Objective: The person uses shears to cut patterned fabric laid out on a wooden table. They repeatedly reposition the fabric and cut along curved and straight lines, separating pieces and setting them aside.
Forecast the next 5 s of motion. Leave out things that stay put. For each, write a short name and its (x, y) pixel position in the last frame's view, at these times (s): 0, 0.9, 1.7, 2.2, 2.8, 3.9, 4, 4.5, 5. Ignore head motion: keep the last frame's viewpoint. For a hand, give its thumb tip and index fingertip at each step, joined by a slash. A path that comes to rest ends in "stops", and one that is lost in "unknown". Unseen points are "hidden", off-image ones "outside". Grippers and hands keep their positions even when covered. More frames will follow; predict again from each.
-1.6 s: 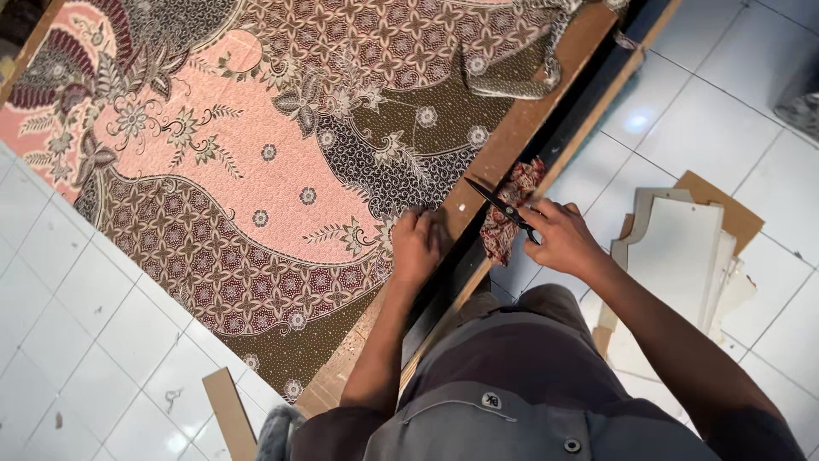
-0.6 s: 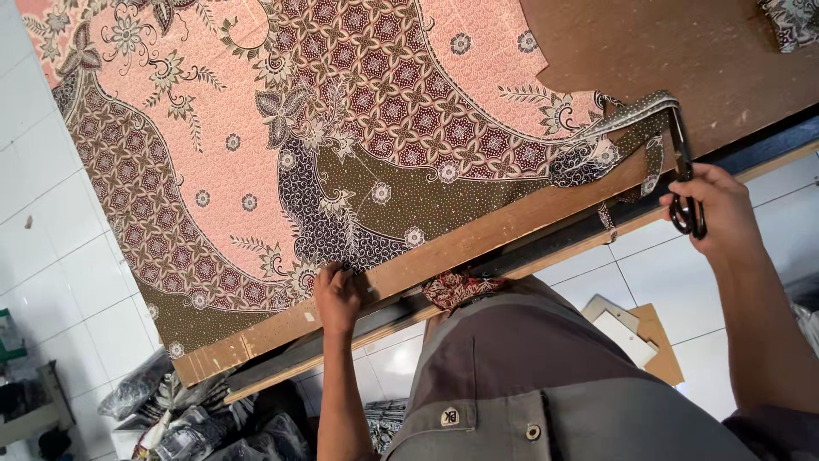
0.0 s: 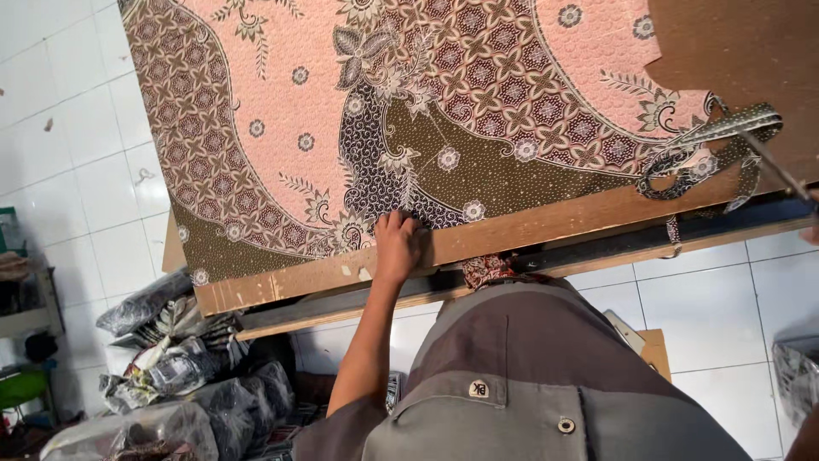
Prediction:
black tailor's shears: (787, 177) (791, 86) stops
pink and brown batik fabric: (371, 115) (391, 124) (389, 127) (391, 130) (392, 133) (388, 132) (389, 131) (385, 121) (376, 91)
left hand: (423, 231)/(419, 226) (416, 213)/(410, 217) (401, 186)/(396, 197) (407, 193)/(399, 203) (403, 186)/(397, 196) (408, 191)/(403, 197) (408, 195)/(405, 200) (404, 215)/(411, 206) (448, 192)/(424, 190)
right hand: (757, 263)/(767, 227) (718, 121)/(749, 76) (607, 147)/(599, 145) (608, 159)/(600, 158) (618, 150)/(609, 142) (558, 188)/(563, 157) (558, 188)/(563, 159) (562, 205)/(582, 201) (515, 221)/(523, 205)

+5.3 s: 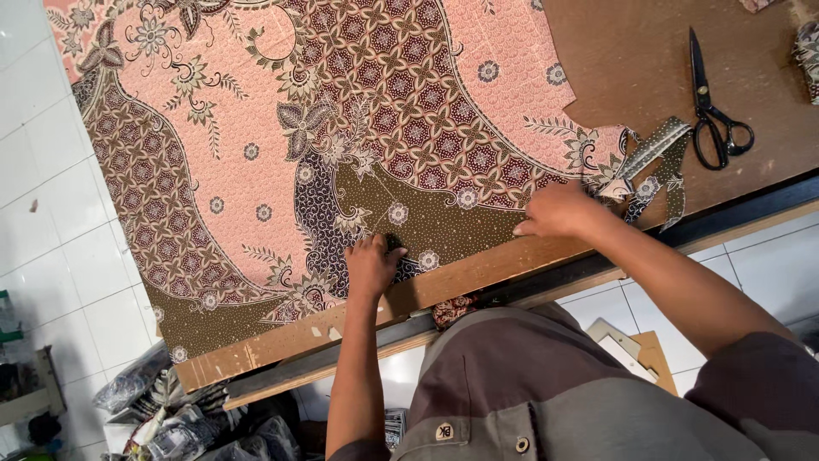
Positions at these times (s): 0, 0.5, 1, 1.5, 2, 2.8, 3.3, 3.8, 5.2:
black tailor's shears: (705, 108) (705, 108) (705, 108) (705, 108) (702, 100) (709, 126) (689, 76) (668, 67) (645, 69)
pink and brown batik fabric: (322, 151) (323, 150) (322, 152) (324, 150) (364, 184) stops
left hand: (404, 251)/(382, 249) (405, 248)/(383, 247) (405, 250)/(384, 249) (405, 249)/(384, 250) (508, 179)/(494, 167) (586, 101)/(570, 94) (574, 94)/(566, 83) (575, 94)/(565, 76) (591, 165)/(563, 137)
right hand: (524, 235)/(544, 223) (557, 181)/(564, 156) (589, 153)/(599, 149) (591, 149)/(586, 130) (703, 148)/(709, 125) (725, 145)/(756, 128) (769, 39)/(733, 52) (708, 64)/(708, 61) (685, 70)/(682, 65)

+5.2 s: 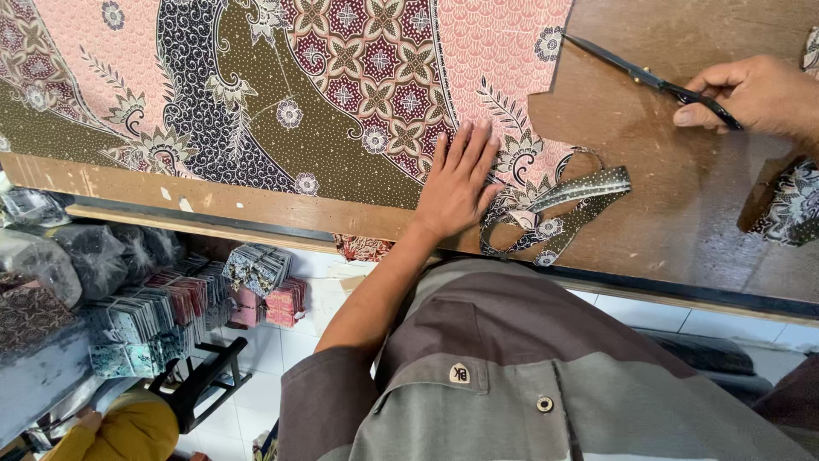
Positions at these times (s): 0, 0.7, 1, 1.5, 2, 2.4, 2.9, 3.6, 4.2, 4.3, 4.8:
black tailor's shears: (655, 82) (650, 77) (645, 65) (657, 56) (635, 51) (626, 48) (605, 47) (592, 46) (535, 133) (519, 134) (475, 108)
left hand: (502, 184)/(495, 136) (541, 103)/(528, 79) (538, 88)/(533, 61) (533, 93)/(537, 50) (532, 93)/(538, 47) (534, 92)/(538, 49) (533, 94)/(538, 50) (530, 103)/(535, 53) (448, 103)/(435, 82) (452, 100)/(441, 52) (453, 84)/(471, 29)
right hand: (676, 121)/(683, 108) (680, 115)/(689, 100) (666, 102)/(679, 85) (681, 89)/(695, 76) (659, 90)/(683, 74) (652, 82)/(676, 68) (629, 81)/(658, 67) (619, 85)/(650, 70) (540, 158)/(541, 178) (521, 157)/(519, 175) (458, 129)/(464, 148)

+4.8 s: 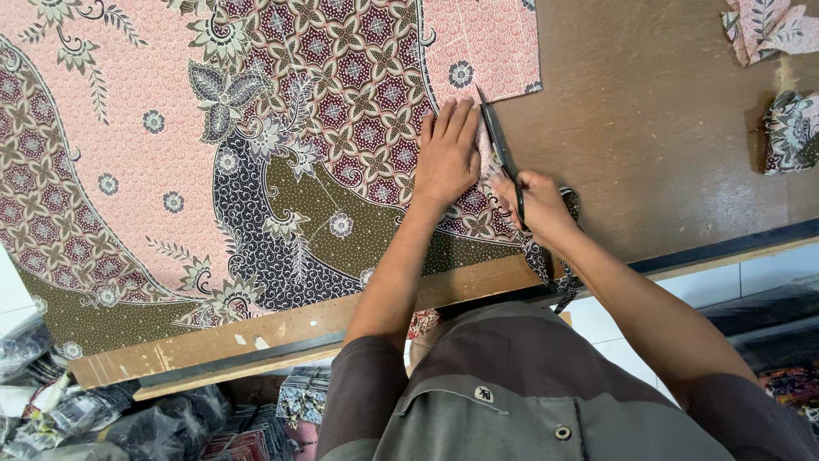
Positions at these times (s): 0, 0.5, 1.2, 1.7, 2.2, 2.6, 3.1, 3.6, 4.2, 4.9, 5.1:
black tailor's shears: (504, 159) (499, 152) (487, 121) (485, 98) (480, 78) (476, 64) (476, 54) (514, 112) (557, 149) (553, 146) (548, 136)
left hand: (472, 149)/(473, 106) (471, 149)/(472, 106) (471, 150)/(471, 106) (471, 153)/(470, 112) (473, 153)/(470, 117) (472, 151)/(472, 116) (472, 152)/(472, 117) (474, 142)/(474, 117) (519, 101)/(518, 68) (518, 88)/(525, 65) (515, 92)/(521, 68)
right hand: (494, 180)/(502, 194) (487, 171)/(494, 184) (481, 133)/(488, 156) (478, 108)/(483, 131) (471, 92)/(478, 117) (468, 70)/(475, 94) (465, 60)/(475, 85) (504, 129)/(512, 146) (552, 167)/(557, 183) (549, 163)/(554, 185) (545, 154)/(547, 171)

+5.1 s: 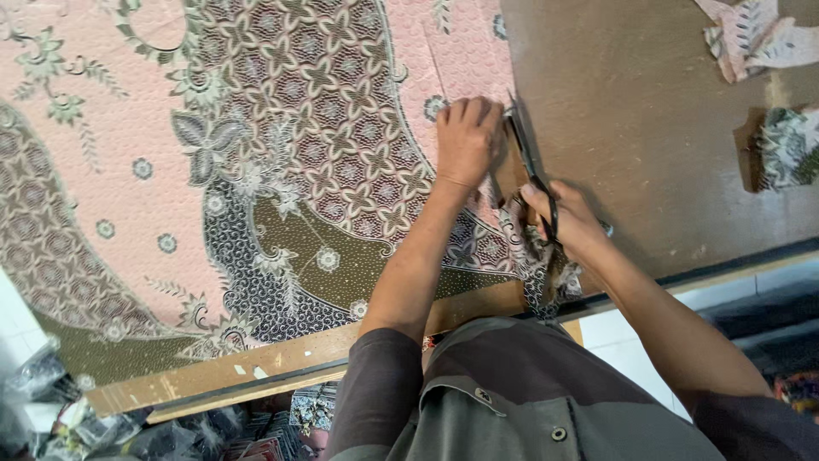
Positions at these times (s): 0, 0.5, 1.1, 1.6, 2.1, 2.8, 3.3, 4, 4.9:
left hand: (499, 128)/(504, 106) (502, 135)/(505, 117) (503, 133)/(503, 118) (503, 137)/(503, 122) (502, 136)/(502, 124) (503, 133)/(504, 124) (504, 133)/(502, 124) (505, 133)/(507, 118) (501, 135)/(511, 107)
right hand: (529, 193)/(533, 207) (541, 193)/(544, 207) (547, 196)/(543, 208) (550, 193)/(547, 207) (547, 196)/(543, 209) (549, 191)/(548, 206) (542, 196)/(541, 208) (536, 197)/(537, 208) (527, 188)/(538, 203)

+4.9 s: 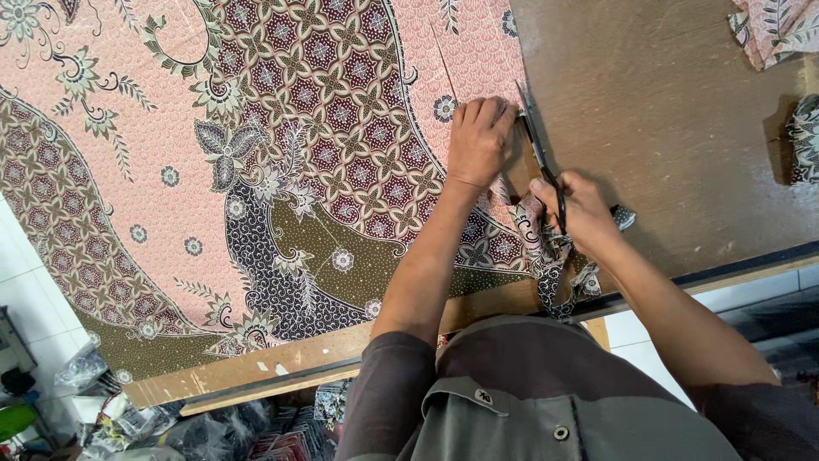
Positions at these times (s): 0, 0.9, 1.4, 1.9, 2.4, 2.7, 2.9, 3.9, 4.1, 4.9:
black tailor's shears: (543, 164) (540, 151) (536, 136) (531, 118) (526, 97) (522, 86) (517, 76) (543, 65) (554, 35) outside
right hand: (534, 184)/(547, 199) (532, 171)/(545, 188) (529, 154)/(542, 173) (523, 138)/(539, 153) (518, 118)/(532, 133) (516, 104)/(531, 122) (512, 94)/(529, 114) (553, 82)/(561, 102) (567, 47)/(578, 63) outside

